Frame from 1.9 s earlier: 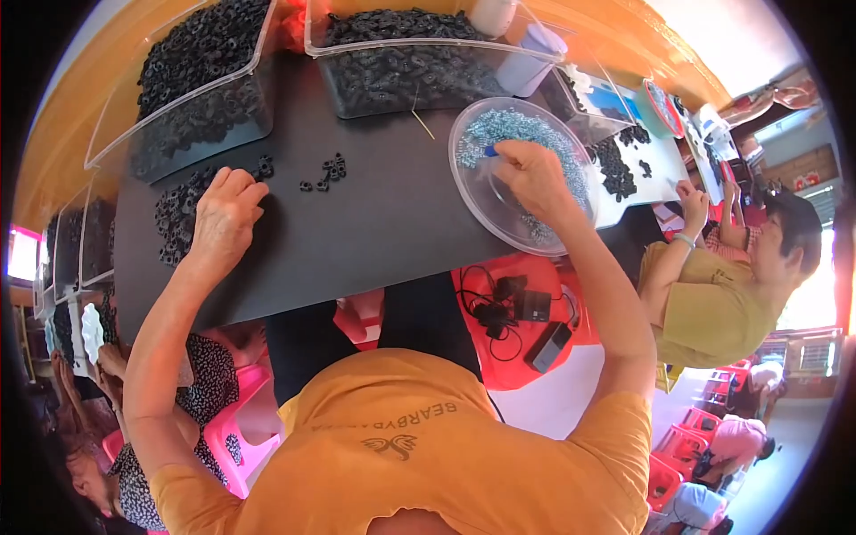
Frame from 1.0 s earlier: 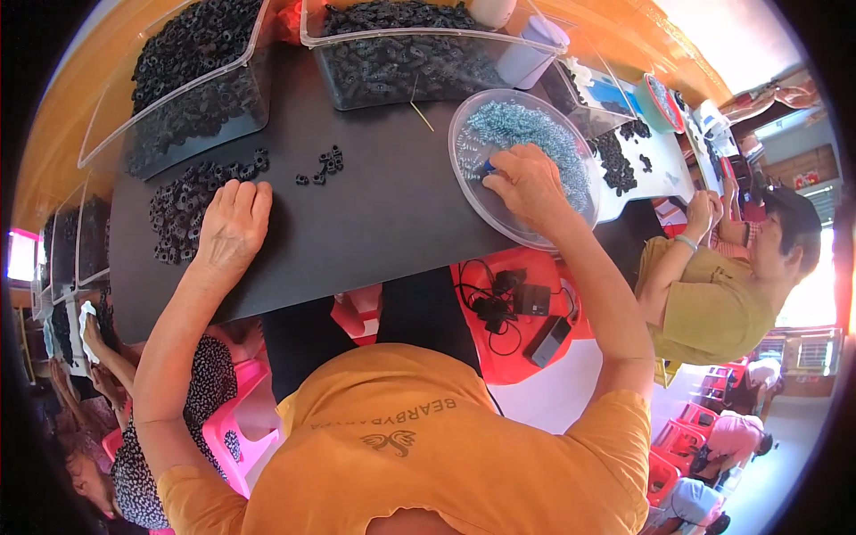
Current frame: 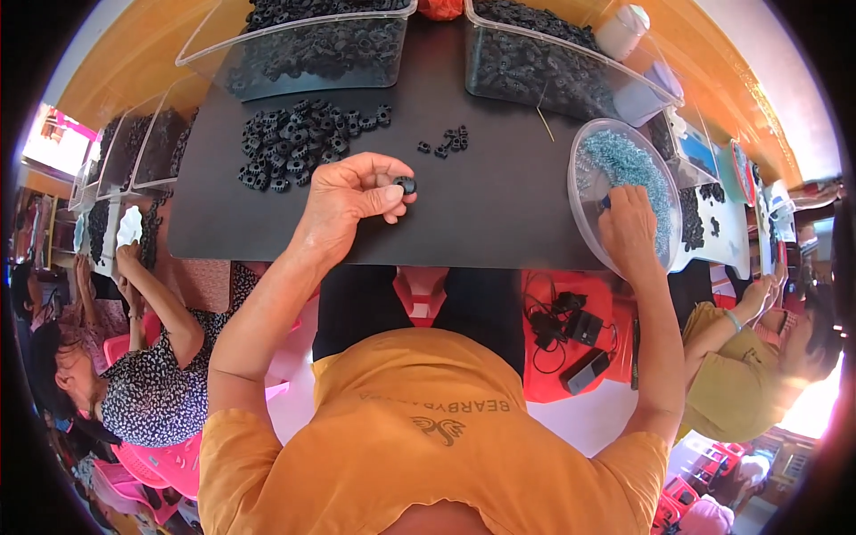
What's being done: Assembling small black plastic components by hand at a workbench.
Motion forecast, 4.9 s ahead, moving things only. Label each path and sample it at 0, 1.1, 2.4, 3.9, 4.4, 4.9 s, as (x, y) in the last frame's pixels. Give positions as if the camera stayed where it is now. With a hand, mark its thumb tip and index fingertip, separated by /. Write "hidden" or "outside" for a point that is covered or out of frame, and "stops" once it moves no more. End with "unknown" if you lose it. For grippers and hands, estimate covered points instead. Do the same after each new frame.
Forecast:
black plastic housing: (404, 185) (420, 197) (424, 196) (386, 192) (400, 196) (408, 196)
small black plastic insert: (424, 147) (424, 147) (424, 147) hidden hidden (416, 206)
small metal spring: hidden (454, 208) (435, 203) hidden hidden hidden
left hand: (403, 189)/(408, 173) (417, 191)/(423, 184) (412, 188)/(419, 182) (384, 197)/(389, 184) (397, 200)/(401, 189) (411, 200)/(409, 193)
right hand: (611, 212)/(612, 203) (465, 217)/(471, 206) (445, 211)/(446, 199) (432, 159)/(431, 153) (442, 184)/(439, 169) (427, 209)/(433, 204)

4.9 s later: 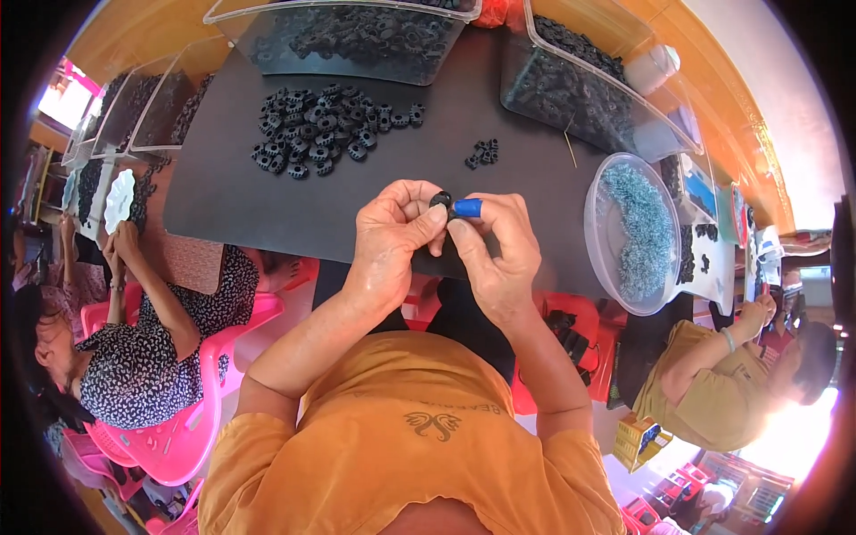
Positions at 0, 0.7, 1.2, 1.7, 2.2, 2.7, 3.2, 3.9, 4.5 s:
black plastic housing: (440, 202) (441, 215) (451, 225) (445, 230) (443, 232) (442, 236) (443, 232) hidden hidden
small black plastic insert: (452, 214) (454, 218) (466, 227) (459, 228) (455, 231) (454, 233) (456, 231) hidden hidden
left hand: (443, 207)/(441, 199) (449, 226)/(442, 206) (448, 227)/(453, 214) (448, 235)/(449, 221) (447, 236)/(446, 221) (448, 242)/(448, 228) (445, 238)/(447, 227) (436, 224)/(438, 213) (425, 191)/(442, 181)
right hand: (460, 219)/(468, 214) (456, 228)/(467, 230) (477, 226)/(481, 224) (467, 232)/(473, 220) (464, 237)/(467, 226) (469, 239)/(477, 233) (470, 238)/(474, 227) (490, 228)/(495, 221) (488, 228)/(489, 220)

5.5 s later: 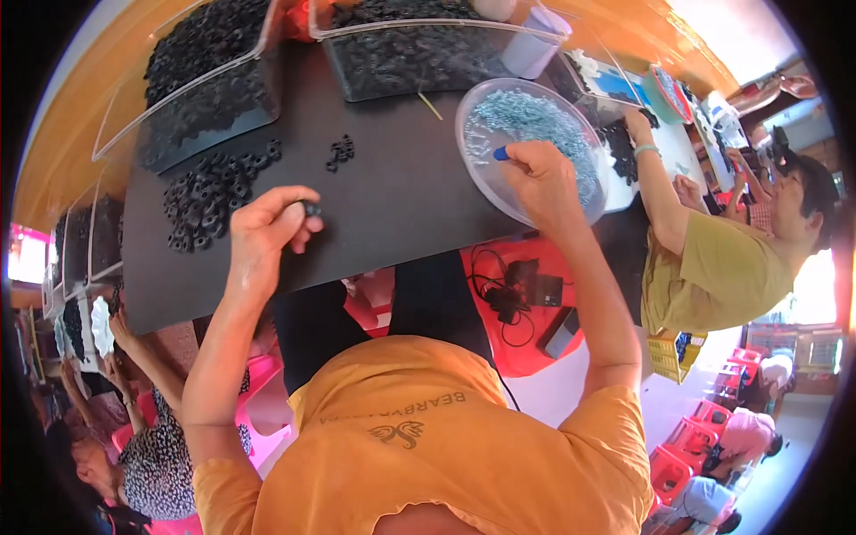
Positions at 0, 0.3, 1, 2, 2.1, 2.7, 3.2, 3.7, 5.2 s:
black plastic housing: (312, 209) (338, 206) (367, 201) (378, 222) (379, 220) hidden hidden hidden hidden
left hand: (305, 206)/(315, 197) (326, 199)/(341, 197) (355, 197)/(363, 195) (366, 213)/(375, 223) (365, 214)/(376, 225) outside (216, 153)/(217, 137) (235, 220)/(243, 196) (318, 223)/(322, 215)
right hand: (510, 165)/(512, 153) (498, 170)/(502, 163) (418, 217)/(436, 189) (383, 232)/(395, 224) (383, 233)/(395, 225) (519, 161)/(524, 151) (502, 170)/(508, 163) (518, 172)/(522, 159) (365, 226)/(365, 211)

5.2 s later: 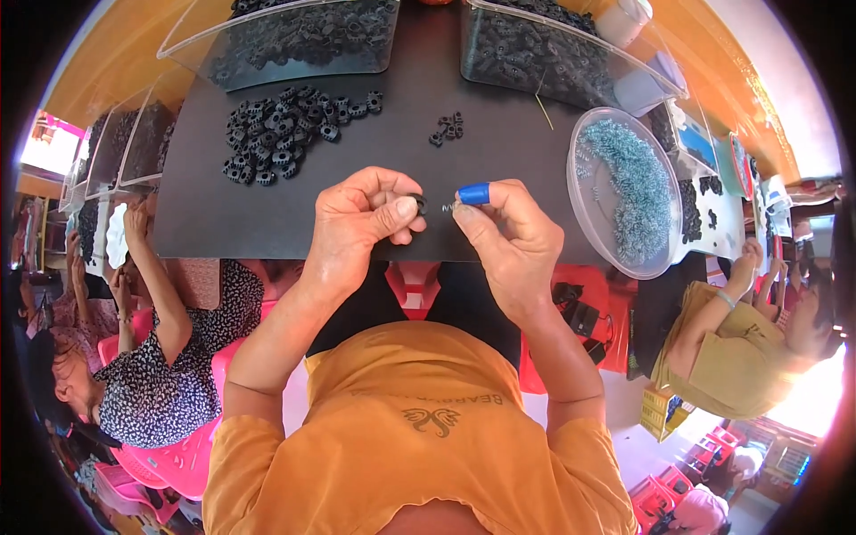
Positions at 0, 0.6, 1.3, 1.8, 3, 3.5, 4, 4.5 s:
black plastic housing: (417, 203) (428, 208) (416, 191) (399, 178) (408, 185) (412, 194) (406, 191) (413, 190)
small black plastic insert: (436, 139) (436, 139) (436, 139) hidden (438, 176) (425, 190) (415, 188) (427, 188)
left hand: (411, 197)/(415, 189) (422, 209)/(420, 194) (418, 195)/(419, 183) (401, 185)/(402, 168) (409, 194)/(409, 175) (413, 197)/(418, 184) stops
right hand: (460, 215)/(466, 200) (455, 212)/(465, 205) (440, 218)/(436, 184) (447, 157)/(442, 149) (447, 180)/(449, 166) (438, 196)/(441, 179) (427, 193)/(434, 186) (443, 195)/(439, 176)

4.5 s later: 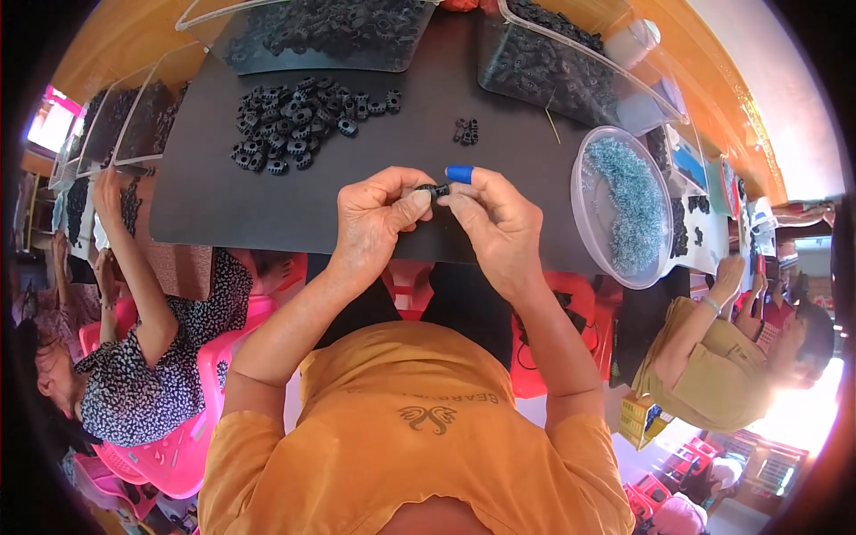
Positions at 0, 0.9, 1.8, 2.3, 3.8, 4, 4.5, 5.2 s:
black plastic housing: hidden hidden hidden hidden (416, 159) (411, 163) (439, 178) (448, 204)
small metal spring: hidden hidden hidden hidden hidden (561, 196) (475, 197) (458, 205)
left hand: (427, 193)/(432, 188) (407, 216)/(424, 195) (540, 6)/outside (388, 90)/(391, 78) (401, 166)/(420, 148) (399, 170)/(415, 151) (446, 178)/(445, 168) (450, 205)/(449, 196)
right hand: (457, 198)/(454, 179) (471, 203)/(470, 190) (592, 206)/(600, 209) (589, 195)/(597, 192) (591, 203)/(597, 193) (569, 206)/(577, 195) (484, 211)/(493, 199) (463, 214)/(473, 206)

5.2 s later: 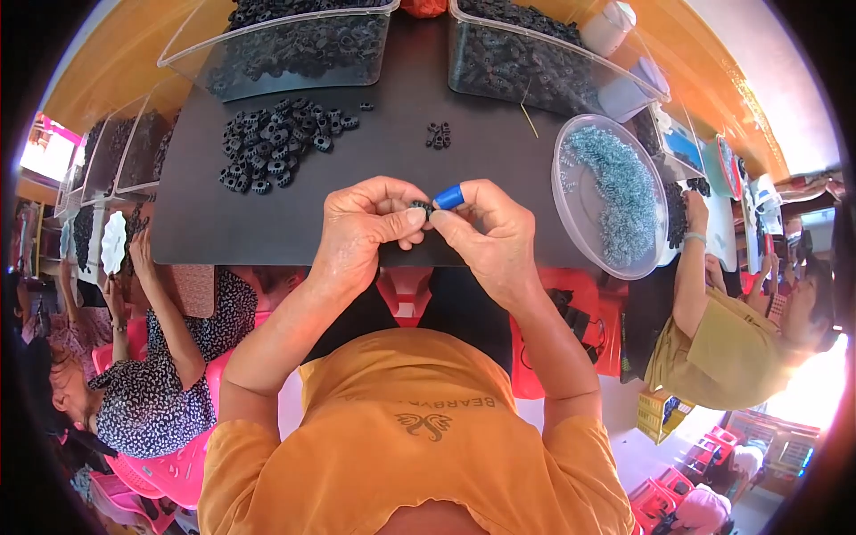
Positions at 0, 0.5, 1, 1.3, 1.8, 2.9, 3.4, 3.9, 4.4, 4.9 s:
black plastic housing: (421, 209) (420, 209) (401, 192) (395, 192) (402, 195) (373, 194) (402, 188) (404, 199) (408, 204) (411, 215)
small black plastic insert: (366, 106) (366, 106) (366, 106) (366, 106) hidden hidden hidden (414, 200) (439, 194) (425, 210)
left hand: (423, 209)/(423, 201) (417, 211)/(423, 203) (399, 197)/(403, 188) (392, 197)/(398, 186) (400, 200)/(404, 188) (372, 200)/(375, 184) (400, 194)/(405, 180) (403, 205)/(406, 193) (406, 209)/(409, 193) (412, 220)/(416, 204)
right hand: (438, 217)/(446, 208) (442, 191)/(449, 190) (455, 146)/(453, 130) (392, 109)/(386, 104) (406, 128)/(394, 123) (429, 194)/(425, 187) (419, 186)/(423, 175) (428, 205)/(428, 192) (444, 201)/(447, 188) (433, 214)/(435, 204)

